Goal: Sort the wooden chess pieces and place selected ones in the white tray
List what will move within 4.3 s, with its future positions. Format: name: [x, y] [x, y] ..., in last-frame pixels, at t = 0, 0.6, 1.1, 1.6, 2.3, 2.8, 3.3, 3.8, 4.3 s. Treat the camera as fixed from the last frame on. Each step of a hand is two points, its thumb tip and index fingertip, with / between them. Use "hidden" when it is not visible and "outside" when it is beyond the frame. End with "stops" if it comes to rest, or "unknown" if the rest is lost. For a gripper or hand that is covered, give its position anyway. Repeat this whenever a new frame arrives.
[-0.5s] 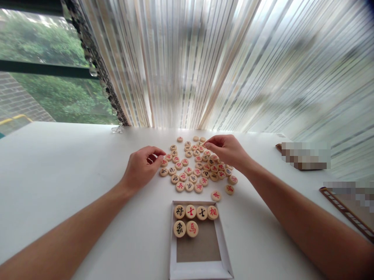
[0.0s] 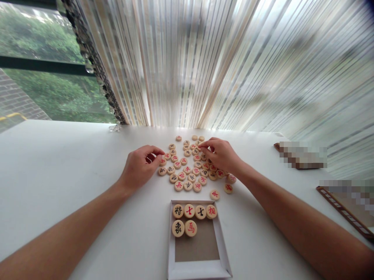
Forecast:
round wooden chess piece with black horse character: hidden [204, 156] [204, 156] [203, 154] [182, 167] [185, 174] [186, 175] [186, 175] [187, 170]
left hand: [161, 156]/[164, 156] [161, 157]/[164, 156] [162, 157]/[164, 157] [162, 156]/[165, 156] [183, 166]/[183, 173] [189, 175]/[186, 179] [188, 177]/[187, 175] [191, 177]/[189, 175] [187, 173]/[187, 166]
right hand: [202, 148]/[197, 149] [204, 157]/[203, 155] [203, 159]/[202, 159] [200, 158]/[200, 156] [182, 179]/[177, 163] [185, 173]/[180, 171] [186, 179]/[185, 171] [188, 175]/[188, 171] [188, 173]/[186, 164]

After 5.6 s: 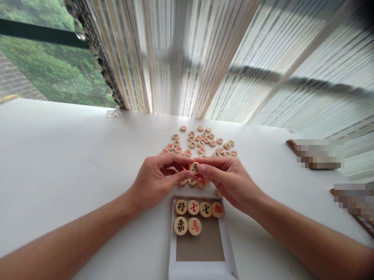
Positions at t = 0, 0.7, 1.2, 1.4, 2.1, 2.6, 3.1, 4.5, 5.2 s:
left hand: [198, 177]/[195, 164] [195, 177]/[200, 165] [197, 181]/[200, 169] [198, 181]/[200, 170] [194, 172]/[192, 161] [195, 172]/[195, 159] [196, 175]/[196, 168] [199, 181]/[198, 166] [197, 182]/[199, 172]
right hand: [195, 167]/[192, 160] [192, 180]/[190, 169] [191, 178]/[191, 177] [191, 175]/[189, 177] [194, 175]/[193, 159] [193, 177]/[193, 162] [195, 171]/[191, 174] [189, 181]/[194, 181] [188, 182]/[194, 184]

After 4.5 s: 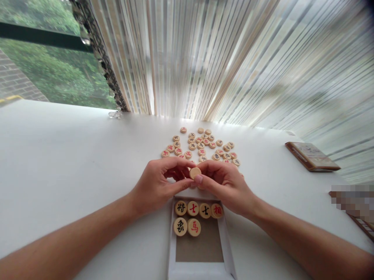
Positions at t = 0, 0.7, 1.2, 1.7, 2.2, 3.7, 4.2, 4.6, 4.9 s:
round wooden chess piece with black horse character: [195, 173] [197, 176] [193, 171] [196, 182] [229, 224] [205, 229] stops
left hand: [199, 182]/[198, 168] [197, 183]/[199, 173] [196, 179]/[197, 167] [191, 183]/[194, 185] [186, 176]/[193, 175] [185, 171]/[191, 170] [178, 158]/[181, 160] stops
right hand: [189, 182]/[194, 183] [188, 184]/[194, 185] [193, 174]/[186, 177] [190, 192]/[185, 183] [228, 231]/[223, 218] [216, 232]/[212, 232] [230, 136]/[229, 140] [224, 144]/[223, 147] [222, 148]/[221, 150]

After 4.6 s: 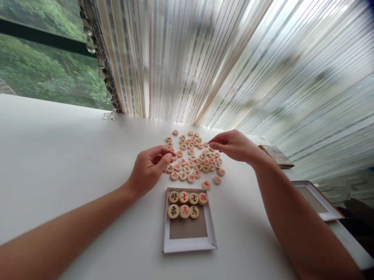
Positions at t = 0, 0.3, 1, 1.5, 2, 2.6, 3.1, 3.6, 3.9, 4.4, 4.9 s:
right hand: [210, 145]/[209, 147] [209, 148]/[208, 150] [209, 149]/[209, 150] [209, 149]/[209, 150] [209, 149]/[208, 151] [209, 149]/[208, 151] [208, 150]/[208, 152] [208, 150]/[208, 152] [208, 151]/[207, 152] [207, 153]/[206, 153] [205, 150]/[203, 151]

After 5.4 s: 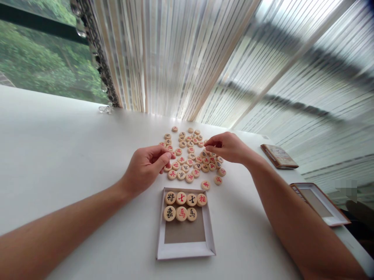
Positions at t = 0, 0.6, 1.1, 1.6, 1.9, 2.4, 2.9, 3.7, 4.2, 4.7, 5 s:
round wooden chess piece with black horse character: hidden hidden [194, 137] [194, 137] [194, 137] [194, 137] [193, 137] [190, 168] [192, 175] [195, 180] [194, 179]
left hand: [172, 155]/[173, 162] [172, 156]/[174, 161] [171, 154]/[174, 161] [171, 153]/[173, 160] [170, 154]/[173, 160] [171, 153]/[173, 160] [171, 153]/[174, 160] [186, 170]/[187, 169] [191, 177]/[194, 176] [196, 183]/[198, 180] [194, 180]/[198, 177]
right hand: [207, 149]/[205, 150] [201, 158]/[201, 157] [212, 137]/[210, 139] [213, 139]/[211, 141] [208, 138]/[204, 138] [198, 136]/[194, 134] [194, 139]/[190, 136] [192, 172]/[192, 162] [194, 178]/[194, 171] [193, 184]/[197, 178] [197, 182]/[197, 175]

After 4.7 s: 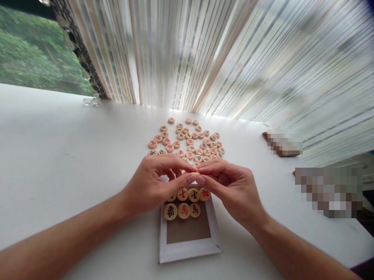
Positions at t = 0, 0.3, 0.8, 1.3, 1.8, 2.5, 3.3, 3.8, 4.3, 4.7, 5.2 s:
round wooden chess piece with black horse character: [196, 175] [195, 174] [196, 170] [198, 174] [198, 178] [198, 170] [203, 179] stops
left hand: [198, 178]/[199, 175] [195, 175]/[199, 172] [196, 177]/[199, 163] [198, 184]/[202, 169] [199, 183]/[202, 176] [196, 177]/[201, 162] [199, 186]/[208, 176] [198, 182]/[202, 171] [199, 188]/[208, 175] [199, 183]/[205, 169] [198, 180]/[207, 170]
right hand: [195, 180]/[198, 173] [198, 177]/[198, 169] [197, 180]/[196, 163] [193, 189]/[197, 169] [196, 181]/[200, 176] [202, 174]/[199, 162] [195, 189]/[200, 179] [197, 182]/[192, 171] [194, 186]/[194, 177] [196, 183]/[187, 168] [198, 181]/[190, 165]

